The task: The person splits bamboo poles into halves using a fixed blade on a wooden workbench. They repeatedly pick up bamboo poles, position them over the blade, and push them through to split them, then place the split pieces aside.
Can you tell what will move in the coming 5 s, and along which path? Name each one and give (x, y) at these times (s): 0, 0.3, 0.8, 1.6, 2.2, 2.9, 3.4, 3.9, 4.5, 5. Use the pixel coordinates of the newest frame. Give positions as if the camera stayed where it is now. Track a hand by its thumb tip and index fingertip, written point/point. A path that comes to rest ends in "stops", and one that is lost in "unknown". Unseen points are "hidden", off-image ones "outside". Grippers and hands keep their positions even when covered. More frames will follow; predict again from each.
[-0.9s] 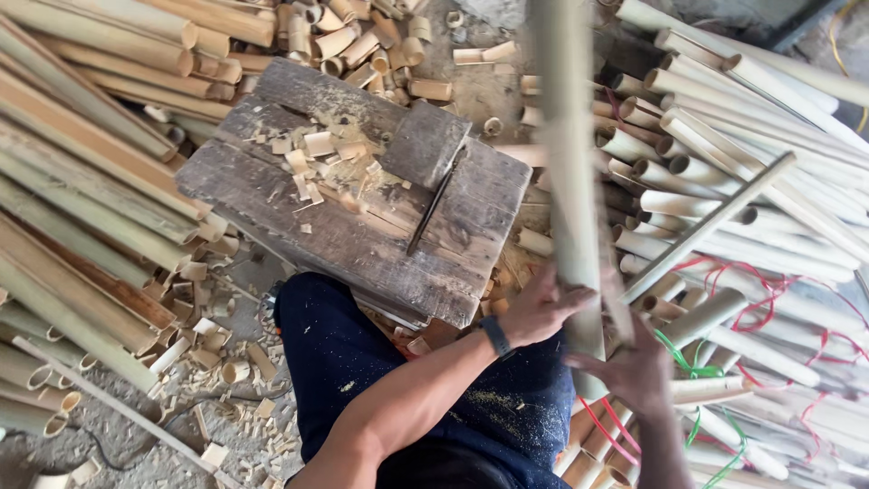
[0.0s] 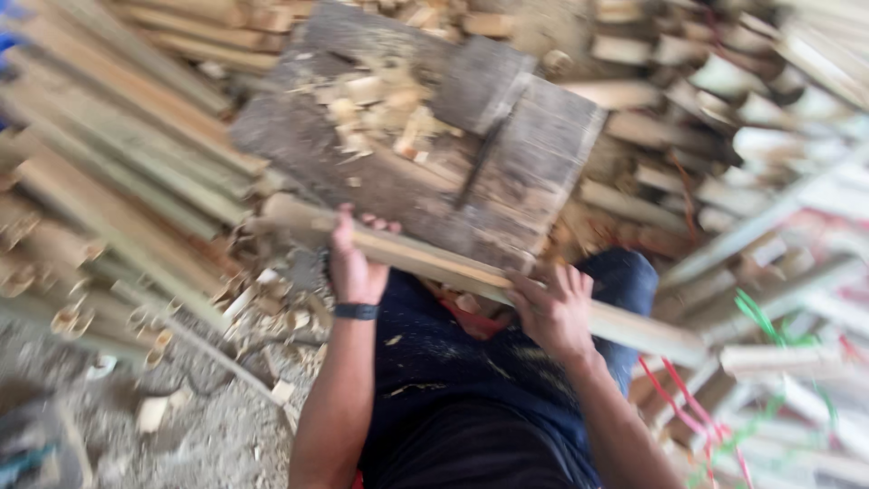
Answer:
wide split bamboo pole: (482, 281) (450, 269) (453, 272) (584, 274) (598, 252) (610, 237) (613, 242) (617, 236) (492, 115) (107, 140)
thin bamboo strip: hidden hidden hidden hidden hidden hidden hidden hidden (571, 192) (494, 244)
left hand: (340, 215)/(350, 210) (326, 215)/(327, 216) (323, 212)/(332, 223) (484, 228)/(482, 232) (535, 242)/(557, 213) (545, 216)/(557, 198) (548, 215)/(552, 201) (555, 226)/(552, 194) (360, 280)/(352, 271) (203, 229)/(141, 254)
right hand: (509, 294)/(511, 275) (501, 286)/(506, 271) (500, 287)/(507, 275) (616, 306)/(617, 288) (632, 278)/(629, 266) (664, 268)/(672, 265) (676, 274)/(690, 268) (665, 260)/(693, 280) (679, 245)/(715, 259) (575, 273)/(592, 283)

